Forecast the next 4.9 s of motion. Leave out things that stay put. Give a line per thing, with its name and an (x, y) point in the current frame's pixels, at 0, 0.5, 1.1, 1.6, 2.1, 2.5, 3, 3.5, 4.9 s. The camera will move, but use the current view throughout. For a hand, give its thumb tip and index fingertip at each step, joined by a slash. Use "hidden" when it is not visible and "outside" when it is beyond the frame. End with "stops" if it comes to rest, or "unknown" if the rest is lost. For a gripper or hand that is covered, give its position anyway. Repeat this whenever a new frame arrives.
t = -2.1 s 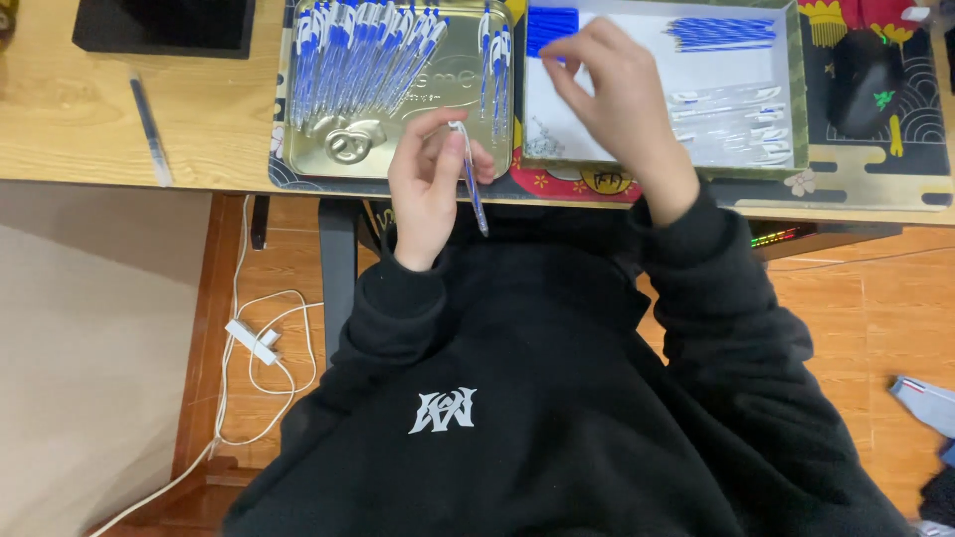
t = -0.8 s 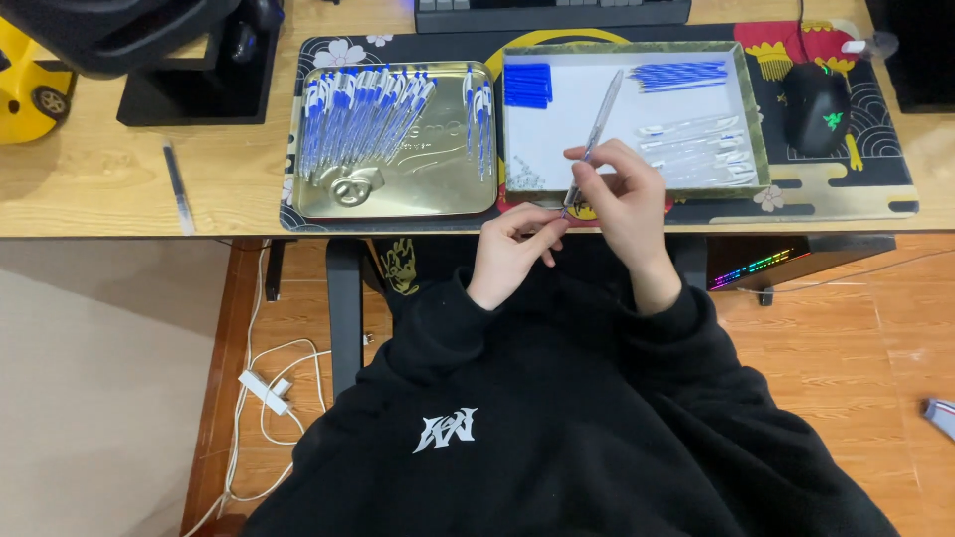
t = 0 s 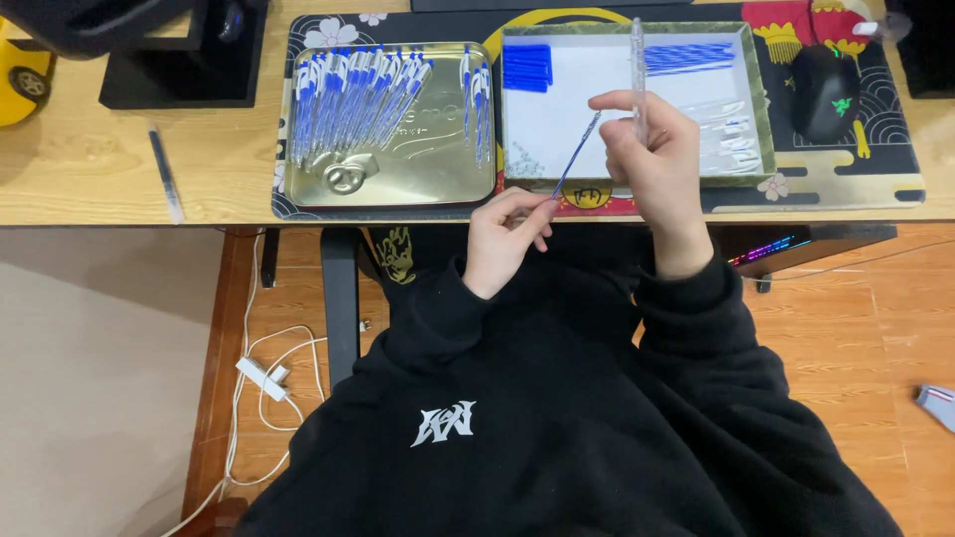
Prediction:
clear pen barrel with white clip: (639, 82) (570, 89) (521, 130) (699, 44) (701, 72) (702, 91) (694, 112) (692, 105) (692, 105)
blue ink refill: (576, 155) (501, 160) (511, 159) (677, 50) (683, 63) hidden hidden hidden hidden
left hand: (554, 207)/(557, 204) (497, 172)/(503, 174) (528, 190)/(540, 190) (542, 199)/(563, 194) (558, 211)/(577, 214) (556, 213)/(575, 217) (555, 213)/(574, 216) (545, 209)/(566, 210) (395, 154)/(391, 141)
right hand: (605, 118)/(594, 117) (568, 116)/(575, 124) (522, 152)/(512, 152) (686, 54)/(689, 30) (708, 77)/(710, 60) (706, 95)/(706, 87) (720, 109)/(701, 101) (788, 294)/(714, 287) (742, 249)/(689, 241)

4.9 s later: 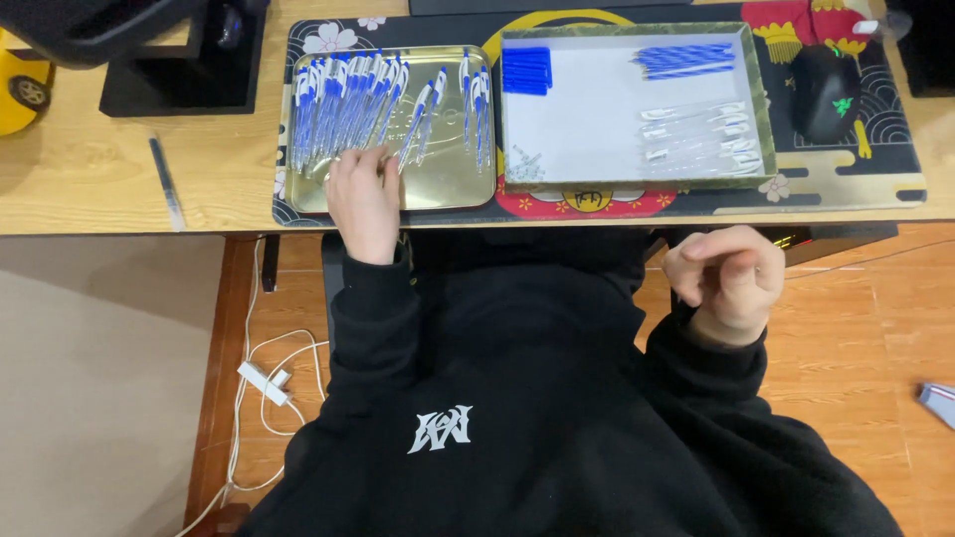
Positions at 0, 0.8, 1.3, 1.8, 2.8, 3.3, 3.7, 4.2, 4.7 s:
clear pen barrel with white clip: hidden hidden (420, 104) (423, 102) (546, 218) (547, 202) (545, 203) (547, 208) (545, 210)
left hand: (392, 161)/(389, 148) (389, 121)/(382, 105) (400, 113)/(404, 123) (422, 121)/(415, 114) (559, 225)/(560, 198) (545, 205)/(550, 179) (542, 205)/(534, 165) (542, 208)/(541, 178) (541, 211)/(542, 192)
right hand: (742, 259)/(689, 250) (670, 252)/(622, 247) (623, 206)/(603, 183) (483, 341)/(468, 353) (614, 219)/(570, 229) (593, 213)/(560, 210) (593, 203)/(560, 202) (577, 209)/(552, 210) (581, 209)/(554, 211)

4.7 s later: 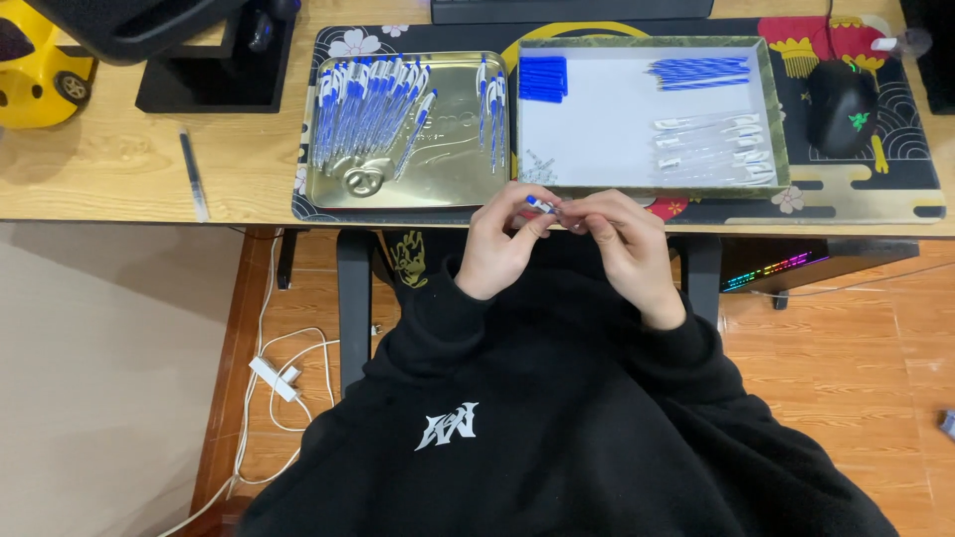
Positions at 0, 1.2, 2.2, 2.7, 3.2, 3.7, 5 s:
clear pen barrel with white clip: (554, 212) (533, 209) (553, 222) (530, 226) (513, 225) (514, 236) (611, 159)
blue pen plunger: hidden (641, 104) (546, 43) hidden hidden hidden hidden
left hand: (550, 213)/(552, 194) (549, 212)/(558, 191) (563, 228)/(578, 199) (509, 196)/(516, 177) (513, 185)/(518, 172) (523, 201)/(528, 192) (574, 220)/(579, 194)
right hand: (588, 210)/(562, 213) (666, 109)/(669, 107) (545, 36)/(544, 30) (582, 207)/(568, 202) (602, 195)/(613, 191) (616, 207)/(628, 202) (591, 175)/(590, 167)

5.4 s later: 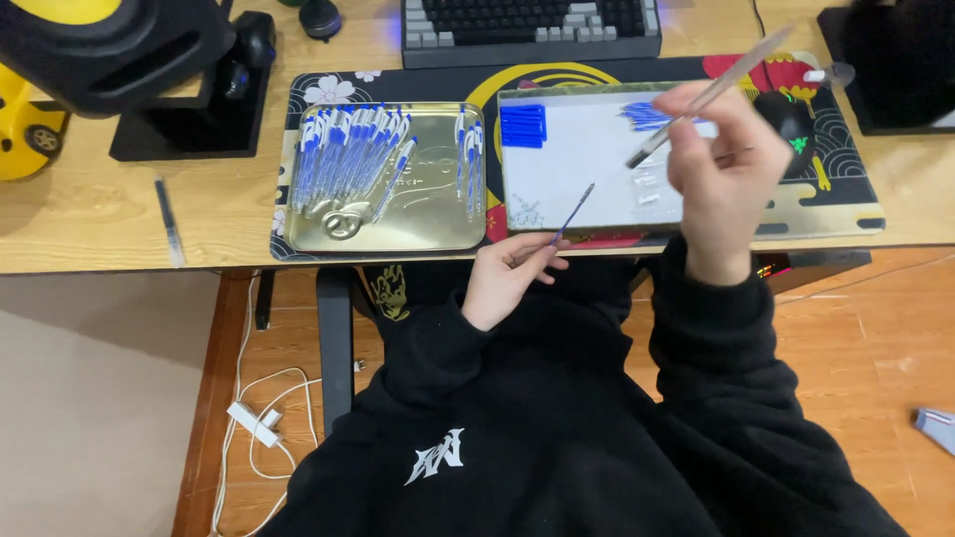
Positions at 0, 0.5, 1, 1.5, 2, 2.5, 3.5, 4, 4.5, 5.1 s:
clear pen barrel with white clip: (709, 97) (690, 171) (691, 181) hidden hidden hidden hidden hidden hidden hidden
blue ink refill: (571, 216) (551, 198) (554, 198) (566, 210) (524, 182) (527, 200) (663, 111) (672, 107) hidden hidden
clear pen barrel with white clip: (395, 179) (395, 179) (395, 179) (395, 179) (395, 179) (395, 179) (395, 179) (395, 179) (398, 158) (549, 264)
left hand: (552, 251)/(561, 234) (539, 237)/(547, 224) (541, 238)/(549, 225) (540, 243)/(547, 228) (511, 226)/(519, 210) (529, 235)/(542, 226) (363, 185)/(375, 171) (387, 181)/(387, 165) (395, 187)/(392, 152) (556, 267)/(567, 239)
right hand: (680, 110)/(668, 102) (699, 174)/(703, 170) (709, 183)/(704, 174) (600, 173)/(597, 170) (544, 220)/(531, 192) (530, 214)/(514, 210) (686, 115)/(683, 101) (694, 112)/(693, 99) (694, 153)/(680, 149) (563, 249)/(557, 231)

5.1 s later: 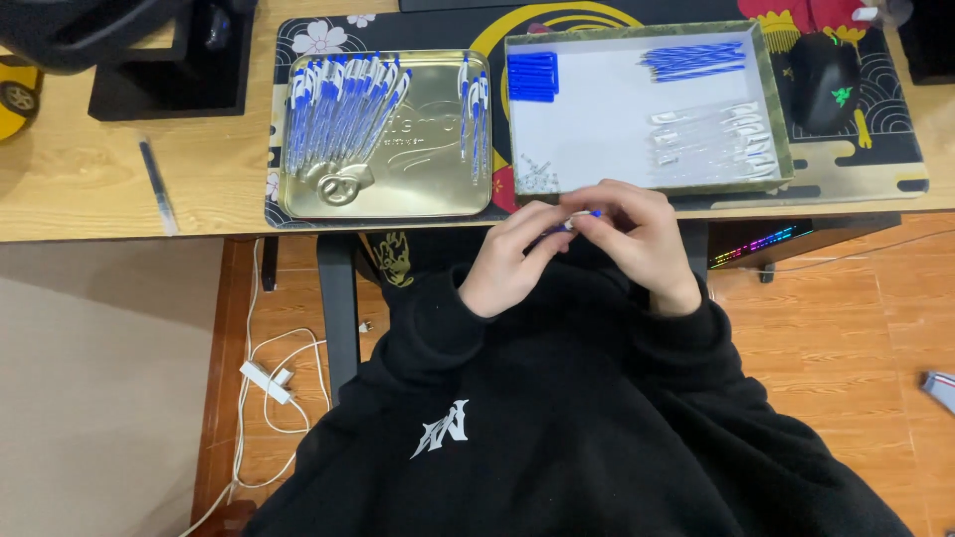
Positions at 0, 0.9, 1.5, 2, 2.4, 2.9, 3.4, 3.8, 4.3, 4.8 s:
clear pen barrel with white clip: (558, 230) (550, 219) (542, 218) (567, 246) (564, 246) (570, 265) (569, 263) (570, 267) (528, 256) (578, 195)
blue pen plunger: hidden hidden hidden hidden (583, 239) (629, 172) (540, 58) (536, 59) hidden hidden
left hand: (565, 232)/(578, 202) (541, 223)/(535, 190) (535, 216)/(535, 196) (573, 255)/(585, 222) (570, 250)/(589, 221) (572, 273)/(604, 246) (568, 272)/(603, 248) (568, 275)/(604, 250) (518, 210)/(531, 186) (514, 189)/(524, 179)
right hand: (574, 213)/(567, 194) (580, 217)/(560, 213) (566, 220)/(550, 219) (631, 206)/(591, 207) (589, 230)/(588, 224) (652, 167)/(659, 162) (546, 54)/(549, 50) (531, 68)/(532, 62) (552, 163)/(539, 168) (554, 197)/(555, 182)

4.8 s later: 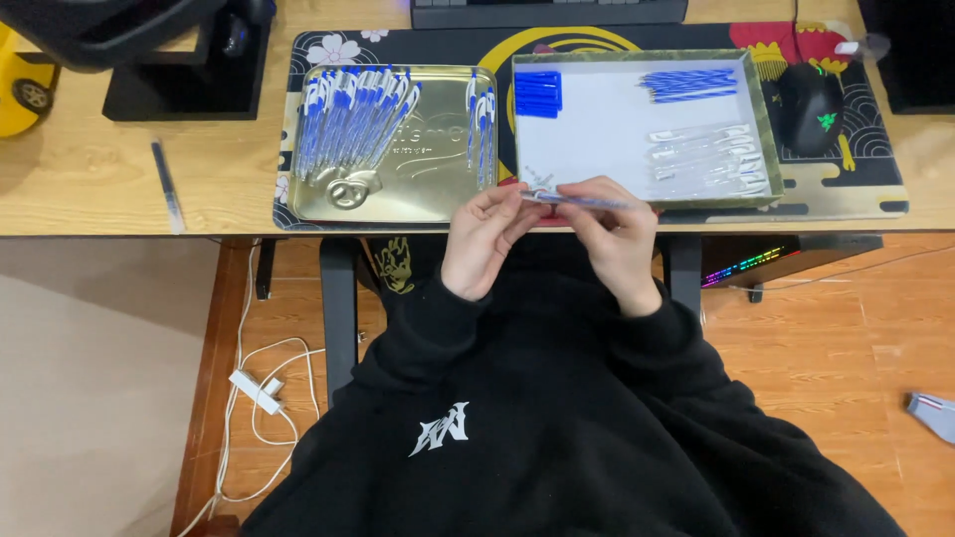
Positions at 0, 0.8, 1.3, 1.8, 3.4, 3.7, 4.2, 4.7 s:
clear pen barrel with white clip: (579, 200) (550, 129) (679, 46) (661, 117) hidden (703, 134) (703, 132) (682, 134)
blue ink refill: hidden hidden (564, 161) (560, 168) (682, 78) hidden hidden hidden
left hand: (517, 193)/(526, 185) (529, 206)/(532, 200) (537, 210)/(540, 203) (538, 209)/(541, 202) (505, 190)/(513, 180) (508, 188)/(514, 180) (502, 179)/(503, 170) (394, 142)/(386, 141)
right hand: (556, 201)/(558, 187) (540, 147)/(536, 142) (740, 2)/outside (592, 124)/(587, 121) (712, 90)/(703, 69) (735, 136)/(730, 130) (746, 151)/(738, 134) (704, 164)/(684, 170)

